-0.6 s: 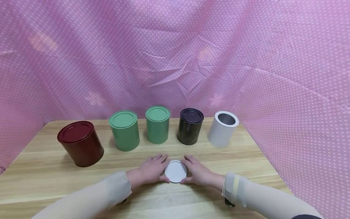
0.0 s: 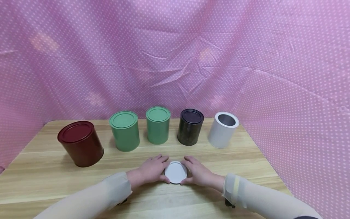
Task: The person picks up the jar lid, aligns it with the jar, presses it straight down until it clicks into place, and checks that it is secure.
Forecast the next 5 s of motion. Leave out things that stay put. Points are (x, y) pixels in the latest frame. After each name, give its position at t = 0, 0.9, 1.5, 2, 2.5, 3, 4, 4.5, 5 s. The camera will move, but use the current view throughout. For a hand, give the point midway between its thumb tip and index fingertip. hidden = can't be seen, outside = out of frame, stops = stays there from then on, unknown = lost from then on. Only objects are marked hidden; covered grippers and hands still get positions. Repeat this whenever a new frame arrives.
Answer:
white round jar lid: (176, 172) (177, 162) (181, 149) (190, 142) (198, 127) (209, 119) (231, 114) (229, 115) (227, 116)
left hand: (168, 172) (171, 162) (173, 147) (181, 140) (187, 126) (199, 118) (221, 112) (220, 112) (218, 114)
right hand: (179, 173) (181, 162) (185, 149) (193, 142) (201, 128) (213, 120) (233, 114) (231, 115) (230, 116)

